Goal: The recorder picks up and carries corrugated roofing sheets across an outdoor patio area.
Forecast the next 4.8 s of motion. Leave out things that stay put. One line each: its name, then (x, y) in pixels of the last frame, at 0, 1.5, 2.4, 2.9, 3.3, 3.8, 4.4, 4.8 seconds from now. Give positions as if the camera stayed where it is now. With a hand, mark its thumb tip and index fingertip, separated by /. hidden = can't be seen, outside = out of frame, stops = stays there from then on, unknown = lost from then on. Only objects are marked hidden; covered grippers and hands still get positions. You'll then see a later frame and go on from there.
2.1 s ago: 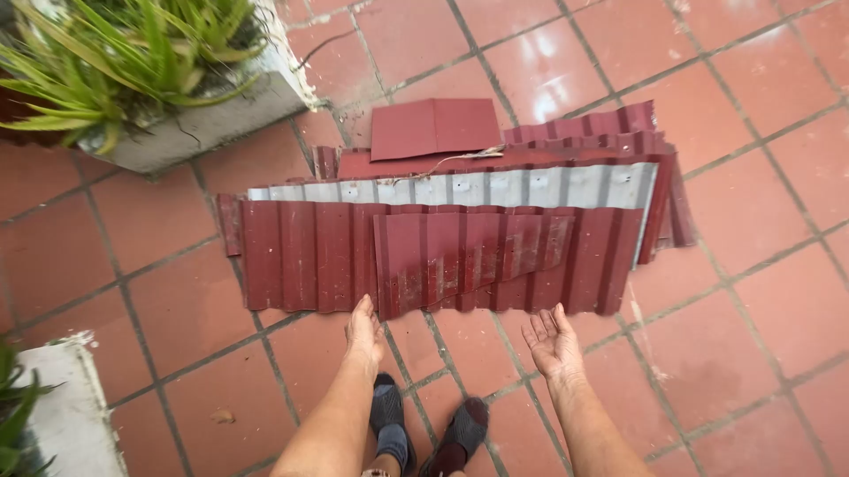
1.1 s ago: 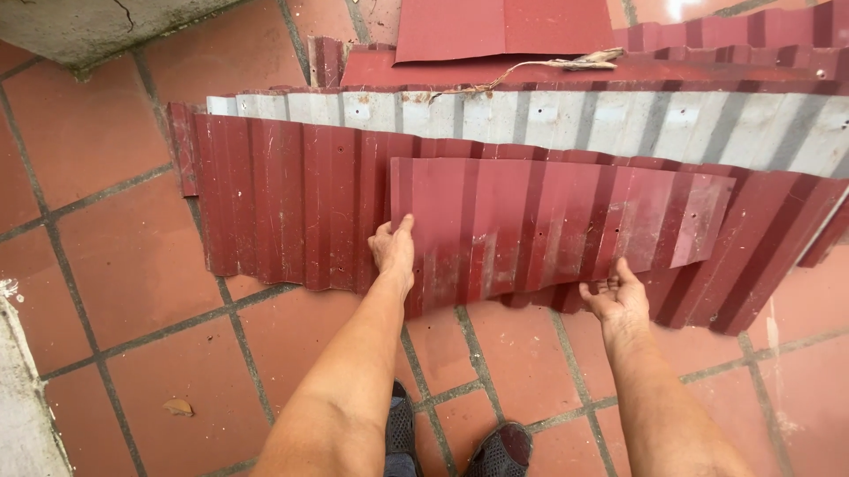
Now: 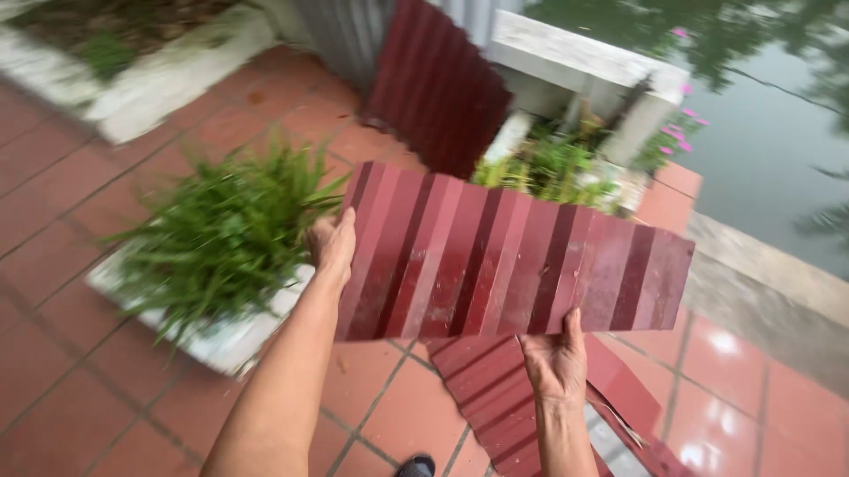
tapered red corrugated roofing sheet: (501, 262) outside outside outside outside outside outside outside
left hand: (352, 211)/(347, 222) outside outside outside outside outside outside outside
right hand: (579, 309)/(574, 296) (32, 253)/(35, 256) outside outside outside outside outside outside

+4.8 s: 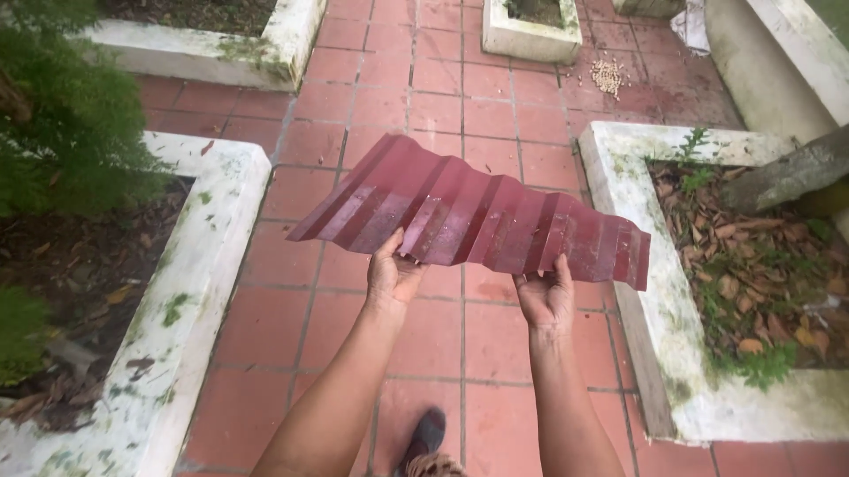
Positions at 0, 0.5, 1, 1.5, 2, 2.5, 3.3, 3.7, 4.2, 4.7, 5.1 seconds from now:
tapered red corrugated roofing sheet: (470, 217) (489, 147) (463, 69) (457, 29) outside outside outside outside outside outside outside
left hand: (399, 228)/(404, 219) (424, 150)/(431, 149) (407, 75)/(414, 75) (412, 31)/(416, 34) outside outside outside outside outside outside outside
right hand: (564, 253)/(554, 240) (572, 177)/(563, 171) (533, 95)/(526, 93) (519, 50)/(514, 50) outside outside outside outside outside outside outside

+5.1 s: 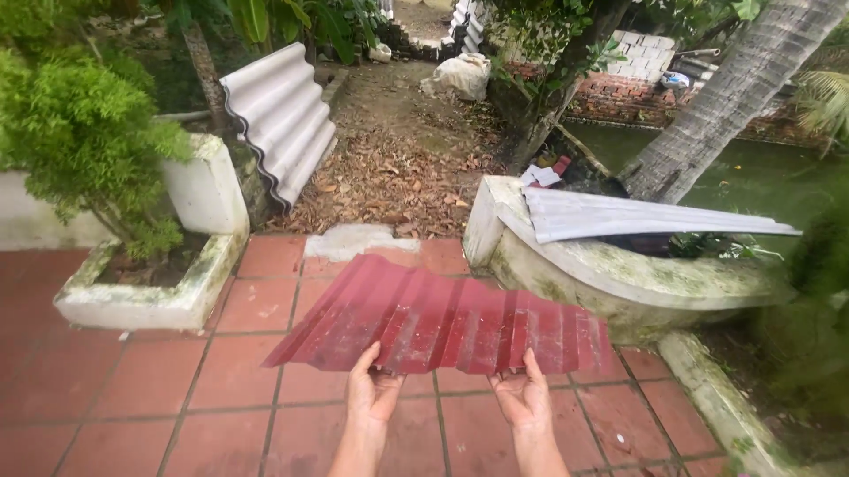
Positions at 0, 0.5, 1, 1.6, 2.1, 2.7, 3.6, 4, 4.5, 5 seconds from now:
tapered red corrugated roofing sheet: (439, 322) (432, 252) (426, 225) (426, 179) (434, 142) (424, 134) (387, 107) (381, 107) (411, 109) (455, 107)
left hand: (375, 345)/(378, 337) (377, 264)/(381, 262) (381, 231)/(383, 232) (387, 183)/(389, 185) (398, 144)/(400, 147) (393, 131)/(392, 133) (360, 109)/(363, 111) (357, 109)/(358, 111) (392, 108)/(391, 110) (434, 104)/(436, 108)
right hand: (530, 350)/(520, 343) (505, 278)/(498, 274) (483, 245)/(478, 244) (477, 194)/(473, 195) (480, 159)/(477, 159) (464, 151)/(461, 153) (425, 116)/(423, 119) (419, 114)/(418, 119) (447, 123)/(446, 126) (487, 123)/(484, 123)

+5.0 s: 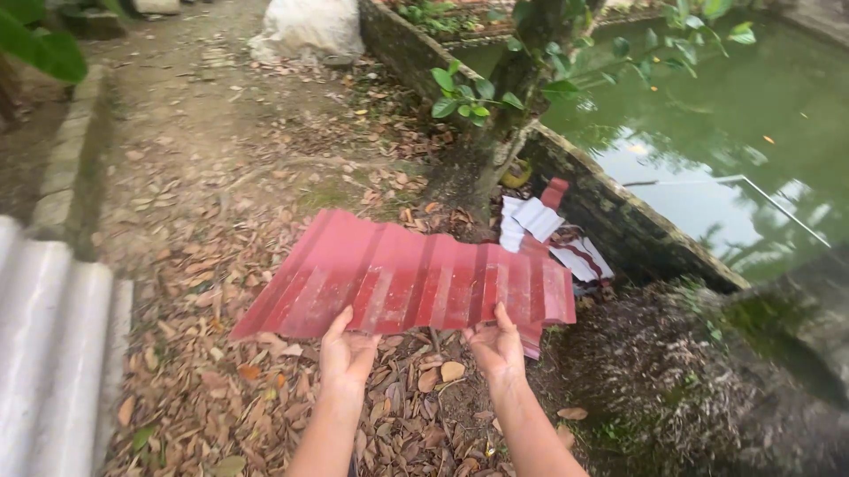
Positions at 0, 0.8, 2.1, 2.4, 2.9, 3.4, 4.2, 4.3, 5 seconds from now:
tapered red corrugated roofing sheet: (405, 280) (425, 228) (540, 212) (519, 192) (529, 197) (573, 223) (542, 251) (538, 251) (536, 273)
left hand: (349, 308)/(352, 296) (382, 245)/(390, 242) (500, 213)/(507, 214) (487, 195)/(491, 197) (498, 202)/(503, 208) (535, 226)/(539, 232) (514, 249)/(515, 253) (511, 250)/(510, 254) (512, 272)/(509, 275)
right hand: (501, 302)/(492, 298) (504, 292)/(502, 287) (585, 297)/(586, 291) (558, 279)/(560, 275) (558, 287)/(560, 283) (586, 311)/(592, 307) (530, 328)/(532, 329) (526, 323)/(527, 321) (521, 338)/(520, 339)

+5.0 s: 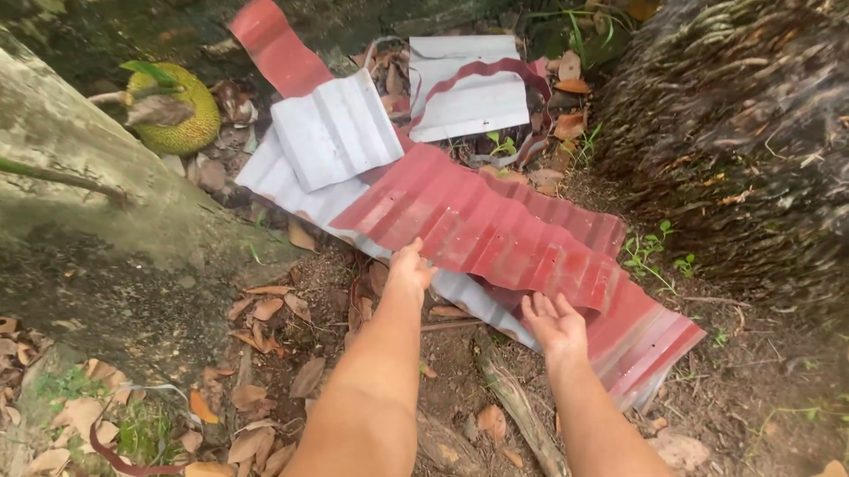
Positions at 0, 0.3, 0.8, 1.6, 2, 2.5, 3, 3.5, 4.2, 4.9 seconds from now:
left hand: (419, 240)/(416, 241) (416, 272)/(408, 270) (667, 409)/(671, 386) unknown
right hand: (561, 297)/(551, 291) (579, 344)/(567, 337) outside unknown

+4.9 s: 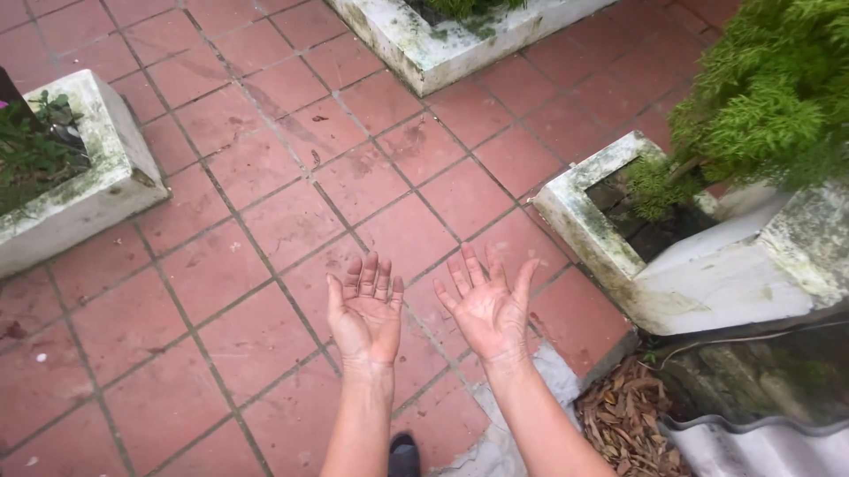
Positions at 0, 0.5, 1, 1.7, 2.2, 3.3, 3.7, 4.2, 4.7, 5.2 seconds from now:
left hand: (329, 278)/(358, 266) (369, 157)/(398, 151) (500, 30)/(532, 27) outside outside outside outside outside outside outside
right hand: (535, 262)/(486, 241) (581, 161)/(529, 159) (707, 39)/(647, 48) outside outside outside outside outside outside outside

